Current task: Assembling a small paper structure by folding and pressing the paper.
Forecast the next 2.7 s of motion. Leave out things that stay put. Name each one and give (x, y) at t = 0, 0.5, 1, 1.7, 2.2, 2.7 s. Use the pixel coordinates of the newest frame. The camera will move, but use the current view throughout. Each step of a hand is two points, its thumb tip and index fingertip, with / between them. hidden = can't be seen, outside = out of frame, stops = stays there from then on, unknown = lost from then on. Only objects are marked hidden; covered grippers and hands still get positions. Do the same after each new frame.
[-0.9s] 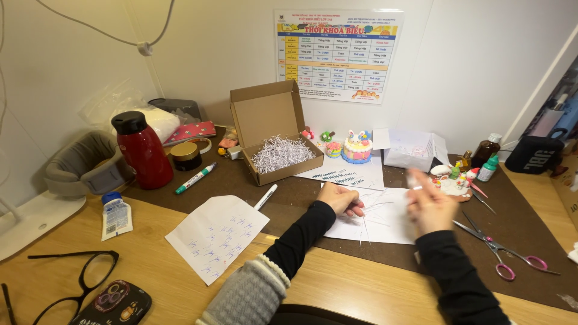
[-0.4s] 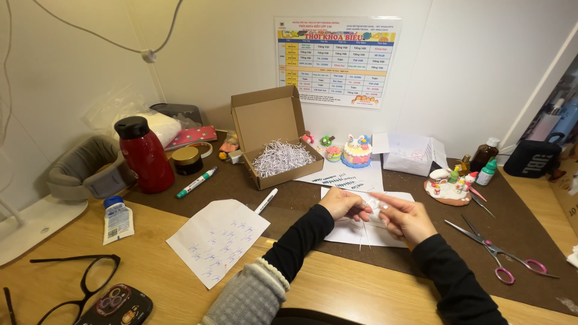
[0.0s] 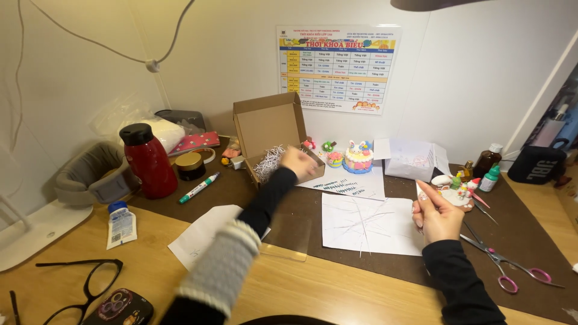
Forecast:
yellow pencil-like tool with white tip: (425, 206) (417, 210) (415, 215) (393, 232) (398, 230) (404, 228)
left hand: (313, 164)/(317, 166) (317, 176)/(320, 167) (354, 197)/(357, 196) (367, 206)/(370, 205) (358, 195)/(361, 192) (373, 203)/(373, 206)
right hand: (422, 197)/(420, 180) (412, 199)/(409, 184) (410, 201)/(406, 186) (380, 212)/(372, 202) (405, 215)/(410, 180) (395, 204)/(385, 192)

